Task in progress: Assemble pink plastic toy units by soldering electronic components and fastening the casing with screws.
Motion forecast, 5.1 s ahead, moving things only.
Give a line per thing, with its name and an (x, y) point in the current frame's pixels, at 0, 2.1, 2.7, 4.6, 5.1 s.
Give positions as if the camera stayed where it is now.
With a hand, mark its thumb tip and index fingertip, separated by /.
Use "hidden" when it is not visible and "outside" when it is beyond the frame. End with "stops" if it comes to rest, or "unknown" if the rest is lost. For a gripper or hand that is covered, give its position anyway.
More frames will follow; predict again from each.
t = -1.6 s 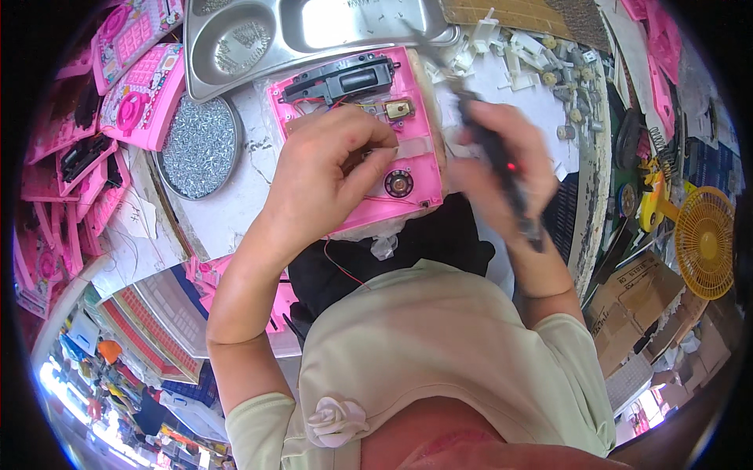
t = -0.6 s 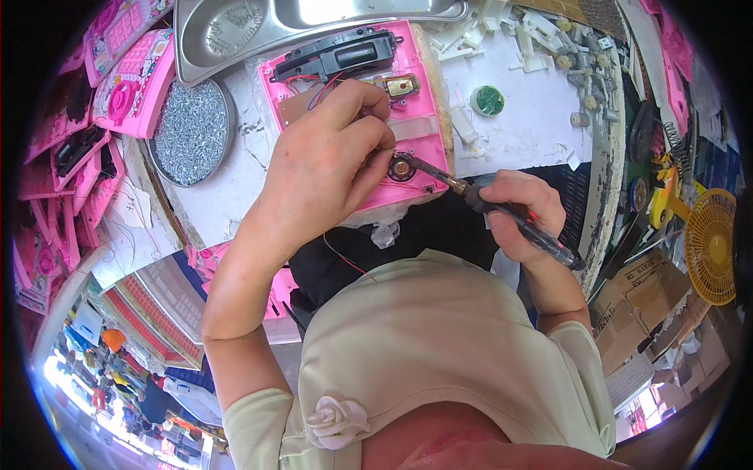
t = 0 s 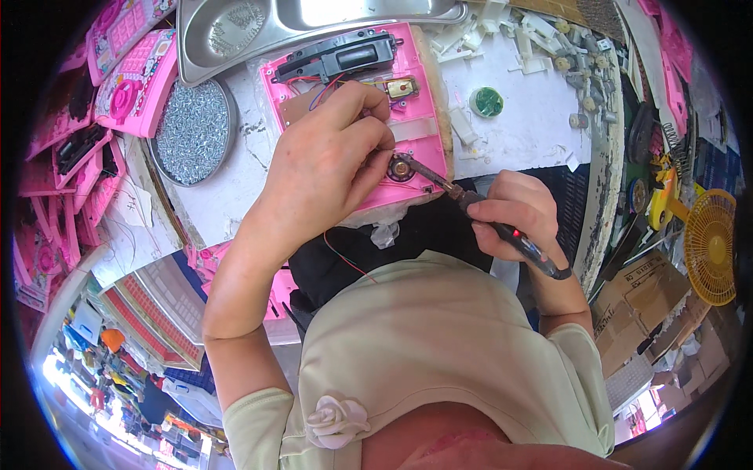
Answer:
soldering iron: (482, 209) (515, 205) (559, 174) (676, 178) (677, 151)
left hand: (380, 153)/(380, 144) (385, 164)/(386, 153) (377, 162)/(389, 149) (308, 189)/(315, 169) (299, 184)/(306, 164)
right hand: (475, 212)/(473, 205) (514, 204)/(516, 187) (578, 161)/(562, 168) (689, 180)/(680, 163) (688, 151)/(679, 134)

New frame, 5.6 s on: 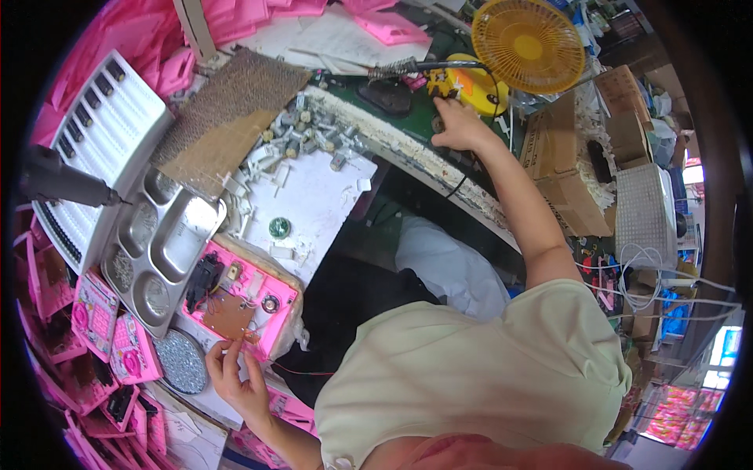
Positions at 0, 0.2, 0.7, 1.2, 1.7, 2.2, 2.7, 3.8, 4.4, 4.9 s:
left hand: (246, 354)/(238, 340) (247, 349)/(240, 338) (241, 367)/(232, 362) (243, 388)/(230, 382) (277, 355)/(267, 360) (288, 358)/(285, 362) (259, 314)/(250, 301) (246, 295)/(235, 277) (245, 289)/(235, 279) (226, 273)/(210, 264)

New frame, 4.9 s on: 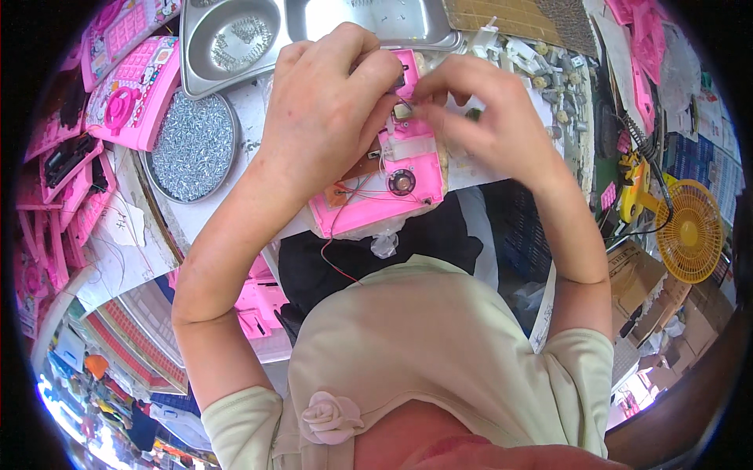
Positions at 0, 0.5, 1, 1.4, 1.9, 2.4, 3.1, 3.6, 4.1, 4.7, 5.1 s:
pink plastic back cover: hidden hidden hidden hidden (640, 14) (659, 47) hidden (290, 5) (405, 61) (400, 122) (408, 108)
left hand: (384, 100)/(390, 75) (331, 107)/(320, 95) (375, 149)/(388, 114) (287, 194)/(286, 167) (257, 220)/(252, 200) (244, 231)/(241, 218) (505, 132)/(495, 38) (177, 55)/(192, 17) (300, 31)/outside (363, 129)/(340, 69) (360, 106)/(336, 40)
right hand: (421, 117)/(420, 100) (410, 122)/(410, 102) (596, 45)/(598, 38) (605, 9)/(603, 10) unknown

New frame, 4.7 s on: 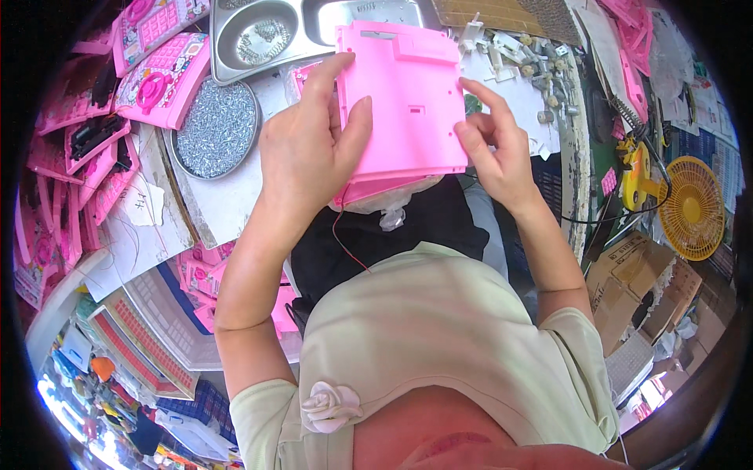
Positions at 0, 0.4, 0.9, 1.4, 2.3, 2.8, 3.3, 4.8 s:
pink plastic back cover: (400, 100) (406, 87) (370, 120) stops
left hand: (369, 106)/(349, 56) (366, 85)/(345, 33) (334, 148)/(299, 108) (330, 169)/(317, 131) (198, 135)/(194, 135) (279, 109)/(276, 110) (307, 93)/(293, 90) (394, 115)/(391, 106)
right hand: (455, 129)/(464, 82) (460, 116)/(468, 70) (425, 135)/(411, 96) (423, 143)/(399, 100) (226, 85)/(222, 77) (271, 52)/(274, 36) (407, 44)/(402, 32) (458, 102)/(450, 91)

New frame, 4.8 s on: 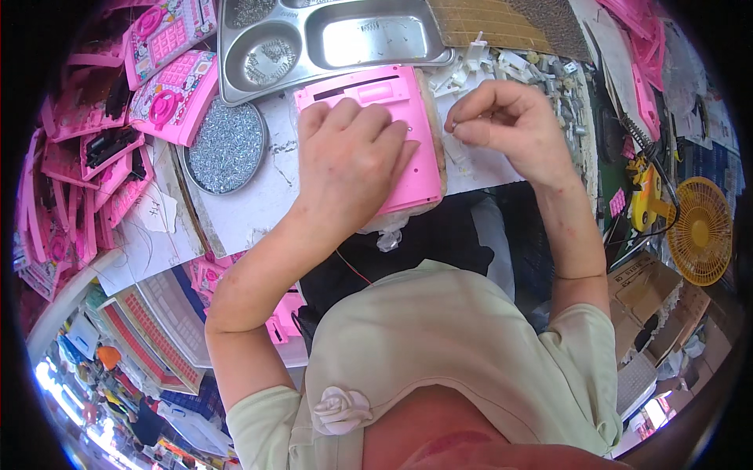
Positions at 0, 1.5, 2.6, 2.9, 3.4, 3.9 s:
gray electric screwdriver: hidden outside (539, 27) (650, 114) (584, 234) (570, 241)
left hand: (396, 140)/(392, 132) (388, 205)/(382, 197) (241, 148)/(230, 143) (218, 132)/(209, 137) (331, 175)/(329, 168) (392, 182)/(383, 181)
right hand: (458, 128)/(451, 117) outside (522, 40)/outside (553, 168)/(512, 31) (485, 236)/(492, 186) (450, 249)/(468, 226)

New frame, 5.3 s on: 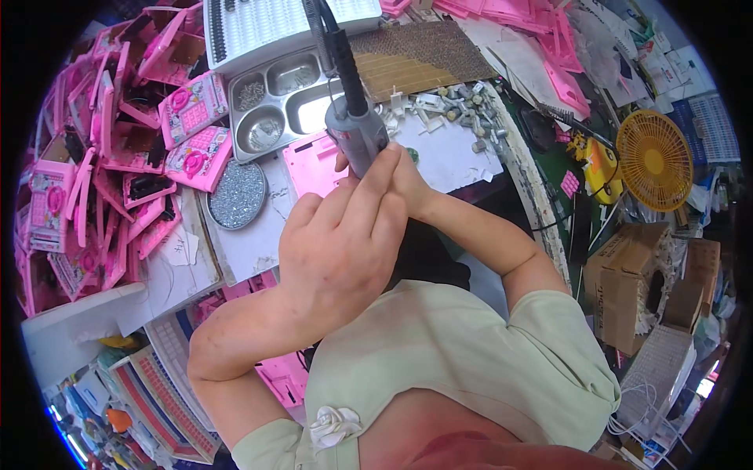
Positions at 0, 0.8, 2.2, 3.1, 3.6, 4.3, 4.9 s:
gray electric screwdriver: (356, 132) (443, 152) (375, 55) (304, 103) (279, 103) (286, 75) (293, 90)
left hand: (381, 227)/(377, 217) (342, 204)/(335, 200) (345, 213)/(335, 210) (331, 205)/(324, 198) (318, 212)/(308, 203) (306, 205)/(297, 203) (328, 207)/(319, 211)
right hand: (346, 186)/(341, 166) (380, 204)/(392, 190) (335, 97)/(346, 88) (311, 141)/(294, 122) (292, 126)/(271, 110) (267, 117)/(257, 108) (264, 152)/(273, 137)

